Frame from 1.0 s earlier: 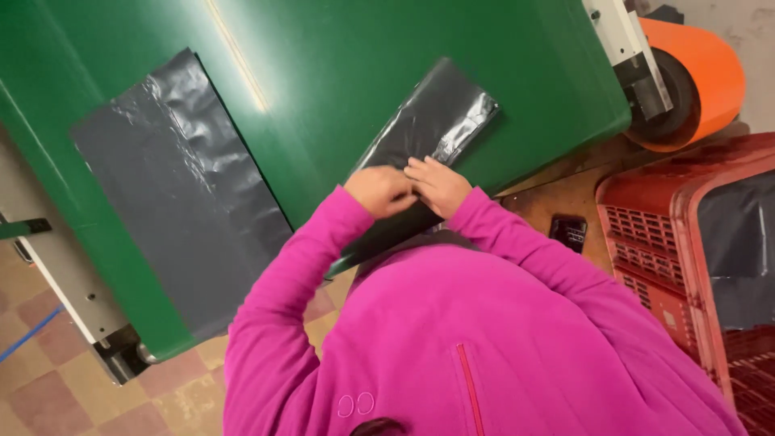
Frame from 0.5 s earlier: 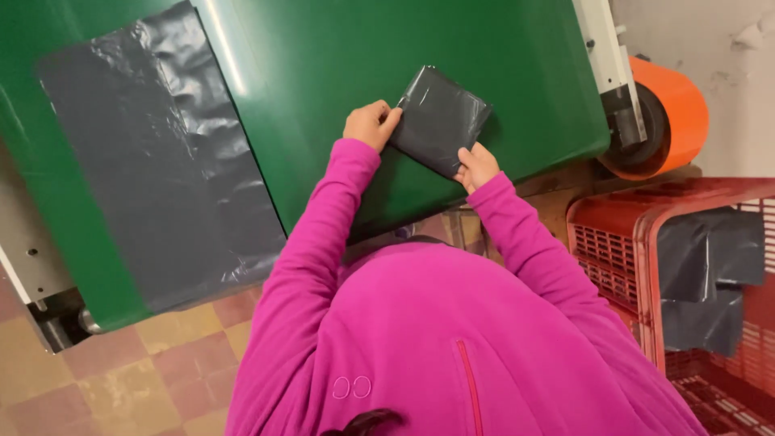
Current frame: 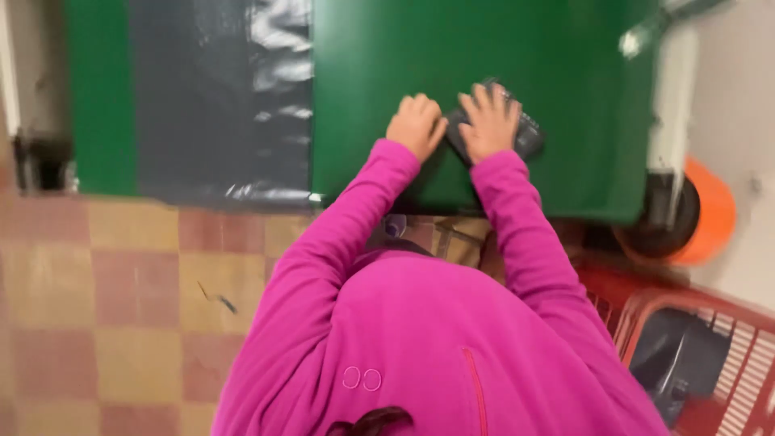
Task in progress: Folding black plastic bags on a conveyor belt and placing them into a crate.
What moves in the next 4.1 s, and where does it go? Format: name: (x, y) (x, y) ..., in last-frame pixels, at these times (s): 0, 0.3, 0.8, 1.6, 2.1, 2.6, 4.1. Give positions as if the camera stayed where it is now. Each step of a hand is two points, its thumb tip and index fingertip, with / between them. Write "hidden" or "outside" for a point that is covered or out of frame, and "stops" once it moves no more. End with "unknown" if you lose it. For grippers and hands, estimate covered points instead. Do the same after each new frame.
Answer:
black plastic bag: (496, 126) (516, 151) (518, 181) stops
black plastic bag: (224, 91) (260, 112) (303, 121) (271, 91) (267, 89) (253, 127) (368, 156)
left hand: (441, 120)/(431, 119) (264, 193)/(261, 200) (225, 224)/(226, 231) (196, 61)/(183, 38) (226, 72)/(210, 47) (127, 94)/(195, 92) (354, 144)/(341, 128)
right hand: (462, 128)/(465, 96) (453, 170)/(456, 145) (363, 237)/(360, 235) (342, 48)/(337, 48) (322, 47)/(329, 20) (311, 147)/(298, 139) (379, 186)/(387, 180)

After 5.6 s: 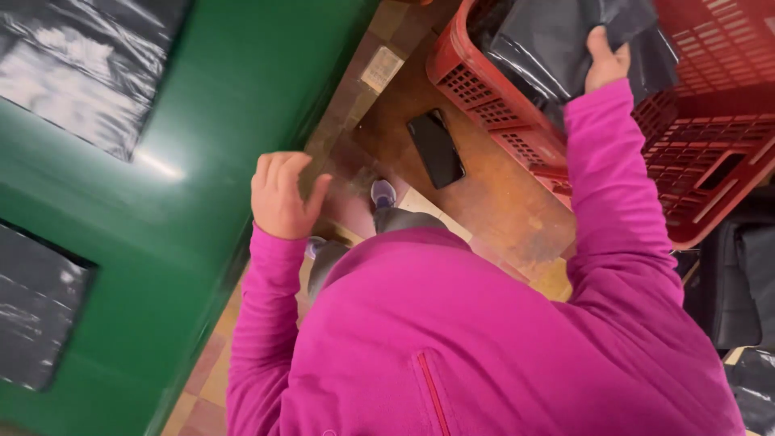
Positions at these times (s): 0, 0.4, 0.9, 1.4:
black plastic bag: (567, 42) (527, 10) stops
black plastic bag: (79, 67) (162, 145) (186, 163) (128, 112)
left hand: (327, 175)/(307, 156) (252, 213)/(231, 196) (258, 260)/(254, 247) (18, 170)/(18, 171)
right hand: (595, 29)/(600, 12) (552, 29)/(573, 5) (348, 131)/(348, 105) (178, 3)/outside

